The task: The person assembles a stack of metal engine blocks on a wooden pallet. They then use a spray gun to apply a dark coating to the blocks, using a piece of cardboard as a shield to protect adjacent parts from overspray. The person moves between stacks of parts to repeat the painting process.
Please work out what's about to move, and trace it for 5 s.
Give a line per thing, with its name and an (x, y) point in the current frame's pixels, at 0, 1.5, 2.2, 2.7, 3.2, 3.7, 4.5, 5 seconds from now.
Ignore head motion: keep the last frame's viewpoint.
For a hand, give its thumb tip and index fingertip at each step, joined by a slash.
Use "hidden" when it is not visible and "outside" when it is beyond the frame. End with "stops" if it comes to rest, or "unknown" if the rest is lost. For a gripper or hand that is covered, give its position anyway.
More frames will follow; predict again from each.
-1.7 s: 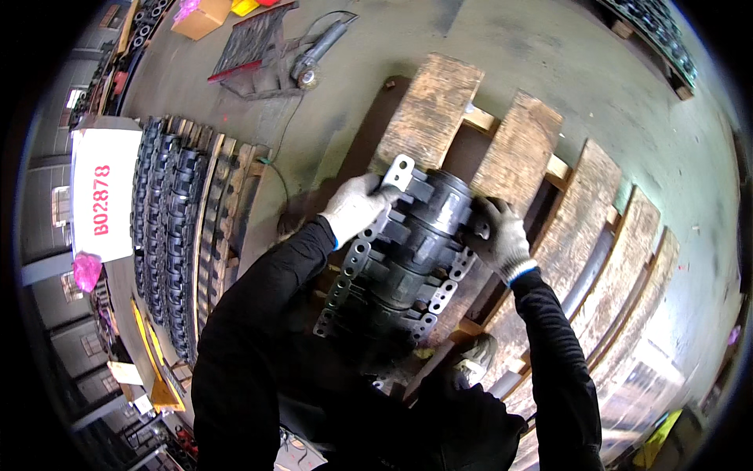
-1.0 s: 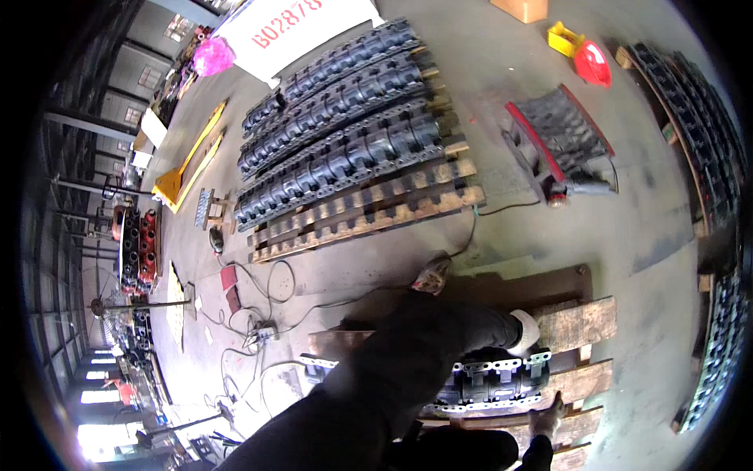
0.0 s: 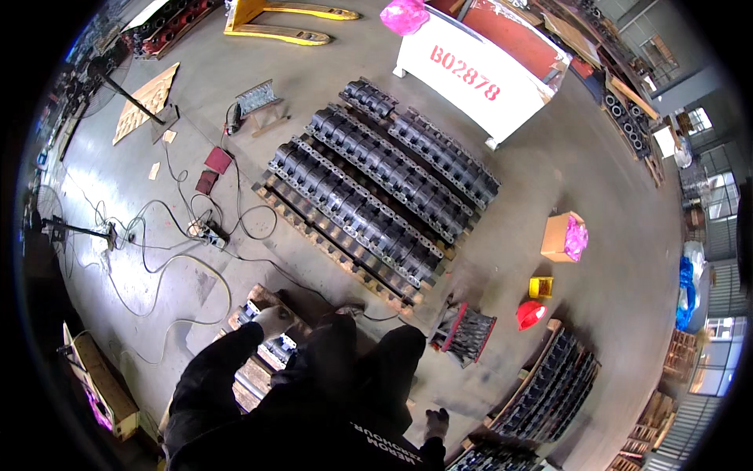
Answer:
left hand: (282, 325)/(283, 325) (424, 379)/(431, 359) (289, 256)/(282, 230) (218, 223)/(214, 216) (240, 350)/(255, 363) (137, 327)/(145, 331) (145, 353)/(149, 351) (129, 357)/(131, 355)
right hand: (424, 413)/(437, 408) (456, 340)/(453, 339) (434, 312)/(434, 309) (380, 236)/(383, 234) (317, 210)/(319, 211) (216, 200)/(222, 199) (109, 240)/(112, 236) (85, 294)/(86, 289)

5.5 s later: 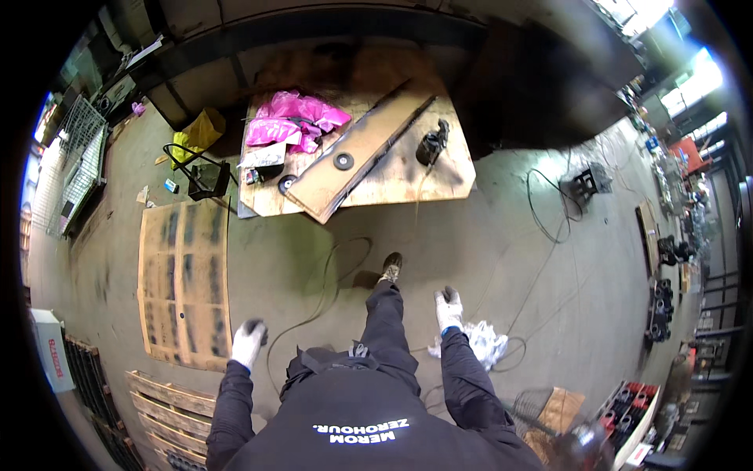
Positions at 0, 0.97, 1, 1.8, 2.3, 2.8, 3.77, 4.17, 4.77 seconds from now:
black paint spray gun: (432, 145) (438, 148) (440, 150) (446, 119) (441, 118) (434, 116) (460, 116) (534, 112) (582, 125)
left hand: (261, 328)/(261, 324) (314, 322)/(312, 324) (313, 320)/(312, 322) (304, 312)/(303, 313) (303, 311)/(302, 313) (296, 309)/(296, 310) (291, 300)/(292, 303) (311, 266)/(312, 270) (431, 209)/(427, 215)
right hand: (436, 292)/(447, 286) (439, 165)/(435, 173) (439, 169)/(437, 176) (456, 140)/(455, 145) (451, 139)/(452, 140) (446, 139)/(446, 144) (466, 137)/(464, 144) (529, 141)/(528, 139) (568, 139)/(567, 144)

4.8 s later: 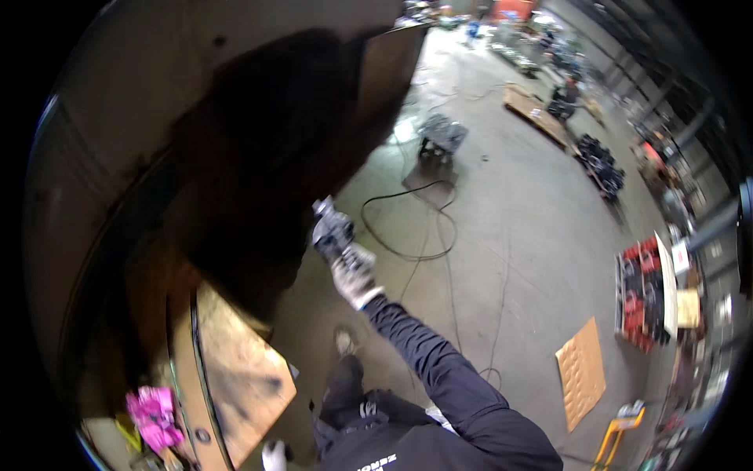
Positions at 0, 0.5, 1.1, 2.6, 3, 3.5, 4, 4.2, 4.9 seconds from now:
black paint spray gun: (332, 231) (365, 170) (332, 146) (332, 126) (337, 130) (350, 149) (348, 171) (342, 164) (326, 136)
left hand: (283, 441)/(287, 442) (317, 383)/(318, 384) (398, 345)/(400, 350) (433, 315)/(432, 319) (436, 339)/(435, 345) (449, 360)/(449, 361) (483, 328)/(479, 330) (485, 332)/(481, 334) (491, 326)/(486, 330)
right hand: (341, 248)/(347, 253) (366, 174)/(371, 172) (333, 146)/(331, 142) (331, 128)/(329, 125) (335, 132)/(333, 130) (350, 148)/(349, 146) (351, 171)/(349, 165) (342, 161)/(339, 158) (325, 139)/(325, 136)

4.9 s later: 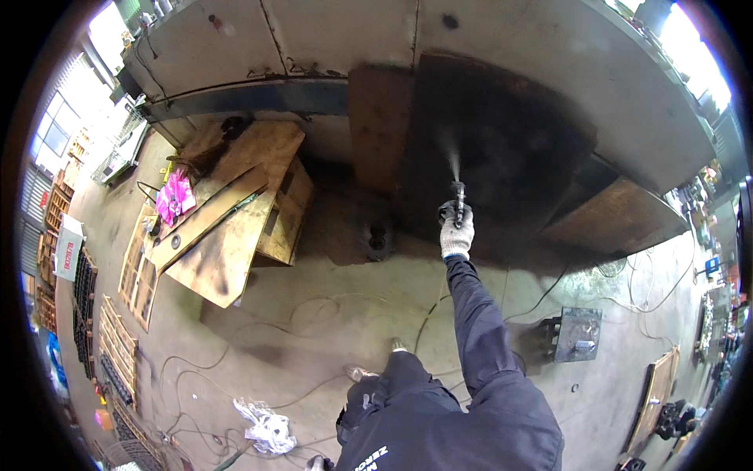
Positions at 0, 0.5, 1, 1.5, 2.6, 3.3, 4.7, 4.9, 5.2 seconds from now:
black paint spray gun: (455, 207) (410, 253) (354, 300) (173, 345) (172, 290) (158, 310) (117, 288) (100, 288) (87, 307)
long paint-stained cardboard strip: (207, 219) (207, 219) (207, 219) (207, 219) (207, 219) (206, 235) (82, 304) (81, 321) (81, 347)
left hand: (325, 457)/(323, 453) (320, 438)/(322, 436) (332, 453)/(335, 451) (287, 462)/(289, 458) (161, 305)/(162, 303) (177, 257)/(175, 259) (87, 333)/(82, 327) (88, 346)/(82, 339) (93, 370)/(86, 365)
right hand: (451, 208)/(454, 206) (415, 253)/(413, 247) (359, 297)/(353, 283) (176, 342)/(175, 332) (170, 291)/(174, 284) (153, 313)/(159, 312) (112, 281)/(114, 274) (98, 288)/(98, 282) (84, 306)/(84, 300)

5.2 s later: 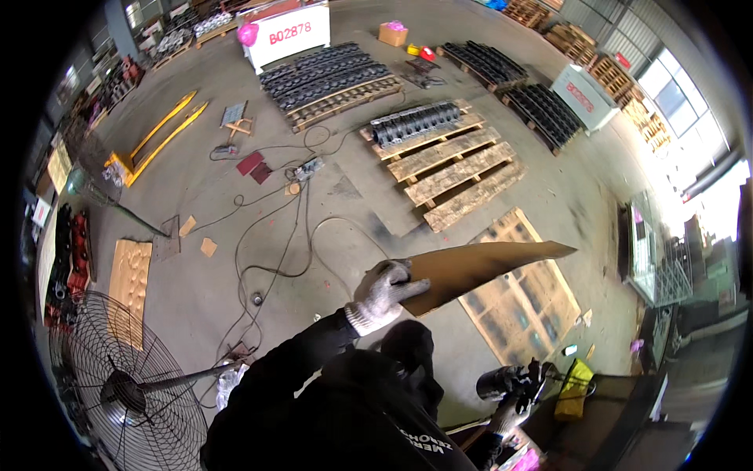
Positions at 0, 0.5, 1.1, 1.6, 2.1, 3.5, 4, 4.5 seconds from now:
black paint spray gun: (514, 383) (446, 259) (382, 107) (390, 74) (418, 51) (450, 108) (446, 126) (424, 95)
long paint-stained cardboard strip: (476, 268) (360, 163) (380, 50) (412, 69) (447, 50) (419, 101) (417, 95) (400, 65)
left hand: (401, 298)/(423, 284) (296, 200)/(304, 185) (355, 56)/(368, 55) (387, 23)/(395, 3) (367, 88)/(369, 70) (380, 91)/(378, 97) (379, 92)/(378, 97) (376, 57)/(375, 58)
right hand: (522, 384)/(532, 373) (445, 263)/(446, 254) (386, 118)/(386, 105) (394, 77)/(398, 73) (431, 44)/(444, 51) (451, 109)/(452, 108) (446, 124)/(449, 127) (424, 97)/(425, 93)

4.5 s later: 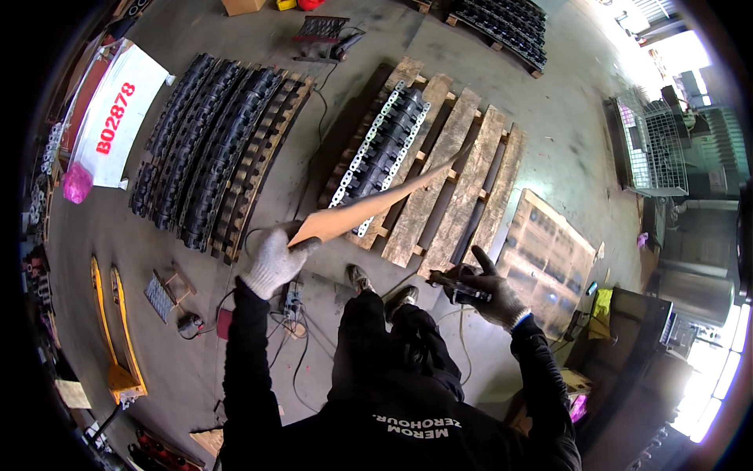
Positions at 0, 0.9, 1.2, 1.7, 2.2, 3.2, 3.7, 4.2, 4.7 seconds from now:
black paint spray gun: (462, 286) (503, 250) (521, 230) (547, 252) (485, 176) (398, 209) (408, 211) (429, 151) (446, 144)
long paint-stained cardboard strip: (371, 206) (495, 192) (479, 177) (484, 206) (401, 167) (346, 140) (348, 147) stops
left hand: (319, 244)/(314, 232) (308, 247)/(293, 210) (317, 253)/(296, 232) (321, 247)/(316, 233) (293, 232)/(285, 223) (305, 201)/(296, 192) (311, 205)/(304, 197) stops
right hand: (466, 296)/(460, 276) (554, 245)/(539, 212) (583, 234)/(560, 193) (596, 230)/(588, 197) (516, 180)/(512, 168) (406, 215)/(404, 213) (416, 210)/(413, 215) (439, 137)/(435, 143) (449, 135)/(447, 132)

